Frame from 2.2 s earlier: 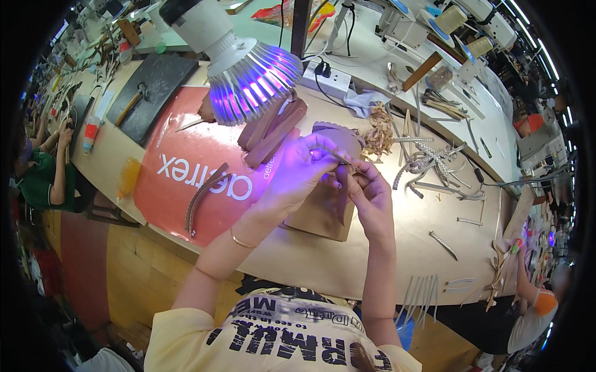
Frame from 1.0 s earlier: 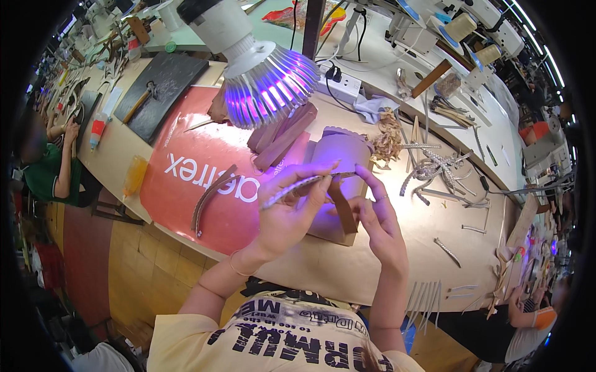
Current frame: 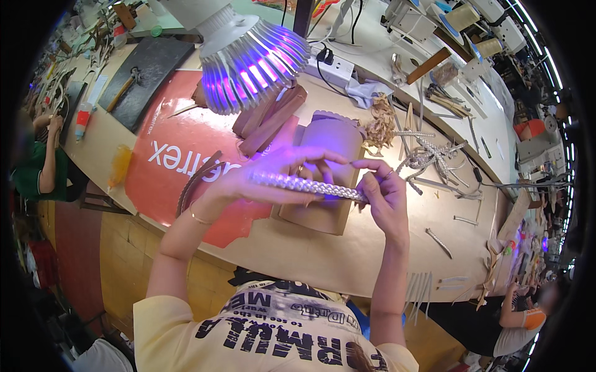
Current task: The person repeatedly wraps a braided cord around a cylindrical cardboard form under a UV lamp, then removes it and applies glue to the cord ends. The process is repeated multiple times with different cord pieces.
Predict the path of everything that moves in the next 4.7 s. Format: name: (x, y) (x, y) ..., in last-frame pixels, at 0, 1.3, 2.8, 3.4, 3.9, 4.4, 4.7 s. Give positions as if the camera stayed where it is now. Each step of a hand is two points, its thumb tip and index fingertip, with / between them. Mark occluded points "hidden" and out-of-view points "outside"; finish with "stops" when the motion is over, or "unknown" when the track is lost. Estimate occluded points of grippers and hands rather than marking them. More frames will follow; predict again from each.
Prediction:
brown strap with silver braid: (312, 187) (389, 200) (384, 165) stops
silver braided cord: (453, 286) (453, 286) (462, 280) (423, 213) (381, 191) (372, 197) (370, 193)
left hand: (318, 200)/(344, 164) (354, 277)/(361, 249) (333, 272)/(344, 256) (349, 243)/(361, 221) (363, 177)/(372, 168) (347, 169)/(353, 154) (333, 157)/(346, 148)
right hand: (360, 173)/(351, 169) (403, 174)/(396, 175) (457, 279)/(455, 284) (421, 189)/(417, 188) (370, 201)/(383, 201) (361, 206)/(379, 188) (363, 206)/(376, 190)

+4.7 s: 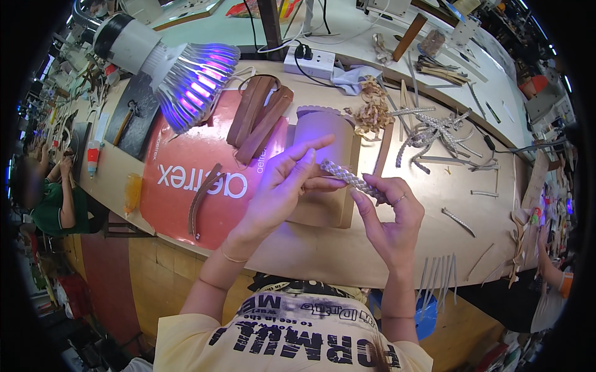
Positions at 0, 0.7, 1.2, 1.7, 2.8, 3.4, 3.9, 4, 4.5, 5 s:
silver braided cord: (352, 180) (252, 122) (258, 96) (267, 140) (313, 148) (309, 149) (308, 151) (309, 151) (317, 145) (302, 71)
left hand: (312, 150)/(330, 139) (249, 130)/(240, 110) (266, 142)/(271, 125) (287, 164)/(291, 130) (257, 76)/(261, 73) (265, 84)/(264, 80) (289, 106)/(292, 101) (285, 106)/(289, 99) (280, 102)/(287, 96) (286, 106)/(290, 100)
right hand: (356, 195)/(367, 177) (274, 133)/(279, 121) (304, 81)/(318, 70) (338, 124)/(346, 97) (327, 165)/(332, 159) (329, 165)/(332, 158) (330, 167)/(332, 160) (329, 167)/(331, 159) (333, 159)/(337, 151) (301, 90)/(308, 91)

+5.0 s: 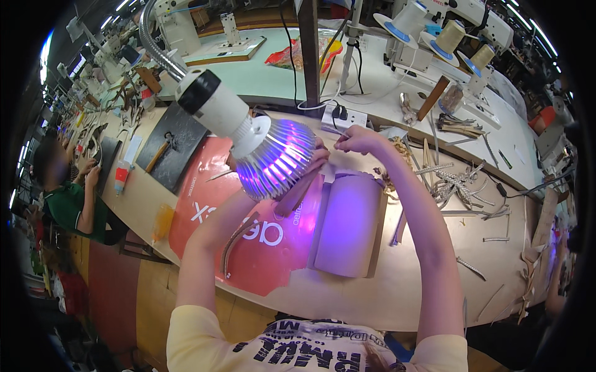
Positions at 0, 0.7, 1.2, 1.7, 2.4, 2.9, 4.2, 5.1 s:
silver braided cord: (343, 136) (357, 162) (357, 165) hidden hidden (408, 226) (347, 217) (346, 221)
brown leather strip: hidden hidden hidden hidden (335, 340) (372, 227) (347, 220) (346, 225)
left hand: (320, 162)/(324, 156) (316, 161)/(321, 153) (316, 161)/(319, 153) (309, 169)/(313, 161) (314, 330)/(323, 327) (350, 216)/(348, 201) (335, 219)/(332, 198) (332, 216)/(329, 198)
right hand: (335, 148)/(340, 148) (323, 156)/(326, 159) (322, 156)/(326, 161) (325, 157)/(328, 162) (327, 142)/(337, 132) (411, 234)/(405, 223) (357, 220)/(355, 227) (356, 223)/(356, 228)

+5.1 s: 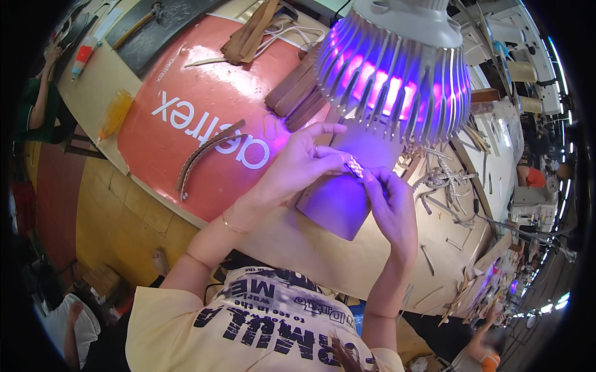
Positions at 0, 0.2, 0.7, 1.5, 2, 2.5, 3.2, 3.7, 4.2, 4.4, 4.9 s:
silver braided cord: (356, 168) (355, 164) (354, 166) (360, 174) (364, 179) (355, 178) (344, 179) (344, 170) (351, 183) stops
brown leather strip: (354, 172) (353, 167) (352, 168) (358, 177) (362, 183) (353, 181) (347, 176) (342, 173) (350, 186) stops
left hand: (345, 158)/(342, 132) (345, 153)/(339, 132) (343, 152)/(329, 139) (343, 186)/(358, 162) (330, 183)/(351, 162) (324, 180)/(346, 159) (313, 176)/(333, 153) (312, 172)/(329, 146) (333, 212)/(357, 190) (336, 220)/(355, 192) (341, 230)/(355, 192)
right hand: (367, 175)/(361, 179) (366, 172)/(369, 167) (368, 171)/(386, 159) (365, 170)/(381, 162) (381, 192)/(381, 204) (368, 190)/(362, 201) (358, 194)/(348, 199) (359, 196)/(352, 200) (366, 192)/(363, 200) (368, 192)/(364, 203) (370, 188)/(368, 201)

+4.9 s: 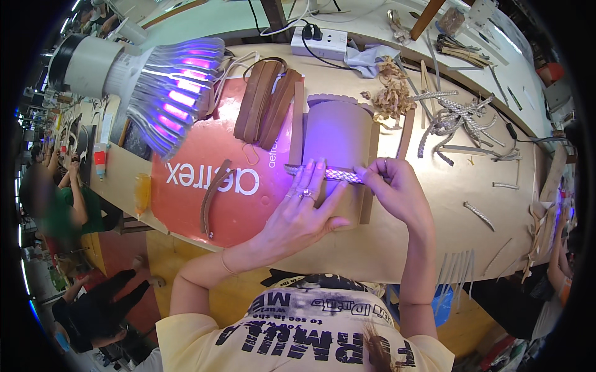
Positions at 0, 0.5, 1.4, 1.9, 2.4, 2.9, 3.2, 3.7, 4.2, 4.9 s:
left hand: (344, 224)/(341, 182) (344, 219)/(347, 183) (350, 212)/(351, 177) (359, 222)/(351, 181) (362, 227)/(340, 176) (362, 227)/(334, 170) (362, 229)/(334, 171) (361, 230)/(333, 172) stops
right hand: (358, 171)/(365, 184) (357, 169)/(364, 182) (358, 167)/(364, 177) (354, 160)/(365, 168) (358, 160)/(368, 167) (347, 160)/(365, 166) (358, 160)/(372, 167) (361, 163)/(368, 174) (356, 166)/(360, 177) (355, 163)/(369, 168)

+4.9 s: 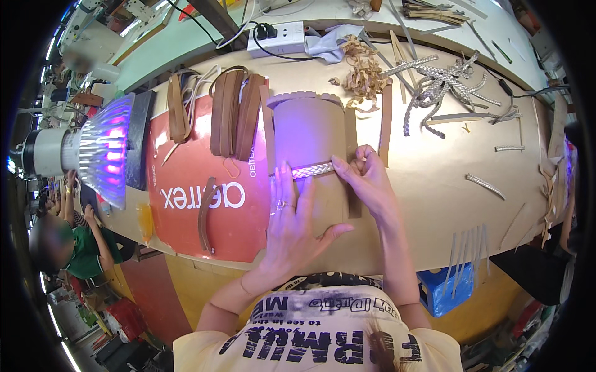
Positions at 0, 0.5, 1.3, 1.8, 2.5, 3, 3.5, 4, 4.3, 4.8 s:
silver braided cord: (312, 170) (312, 170) (290, 204) (224, 209) hidden hidden hidden (162, 205) stops
brown leather strip: (312, 174) (319, 166) (301, 193) (233, 203) (170, 181) (170, 189) (170, 200) stops
silver braided cord: (513, 224) (513, 224) (513, 224) (513, 224) (513, 224) (515, 212) (455, 184) (318, 166) (253, 136) (306, 133)
curved brown strap with braid: (204, 214) (204, 214) (204, 214) (204, 214) (169, 179) (167, 188) (165, 200) stops
left hand: (347, 229)/(304, 174) (341, 214)/(302, 167) (301, 175)/(280, 144) (229, 210)/(221, 200) (170, 194)/(159, 186) (222, 176)/(203, 161) (383, 206)/(379, 168) (273, 151)/(262, 123) (219, 136)/(207, 120) (291, 137)/(279, 113)
right hand: (334, 157)/(352, 158) (390, 163)/(396, 151) (363, 174)/(385, 142) (367, 193)/(376, 168) (467, 196)/(476, 187) (506, 221)/(509, 225) (466, 218)/(461, 213) (356, 185)/(355, 182) (293, 149)/(294, 149) (318, 144)/(318, 128)

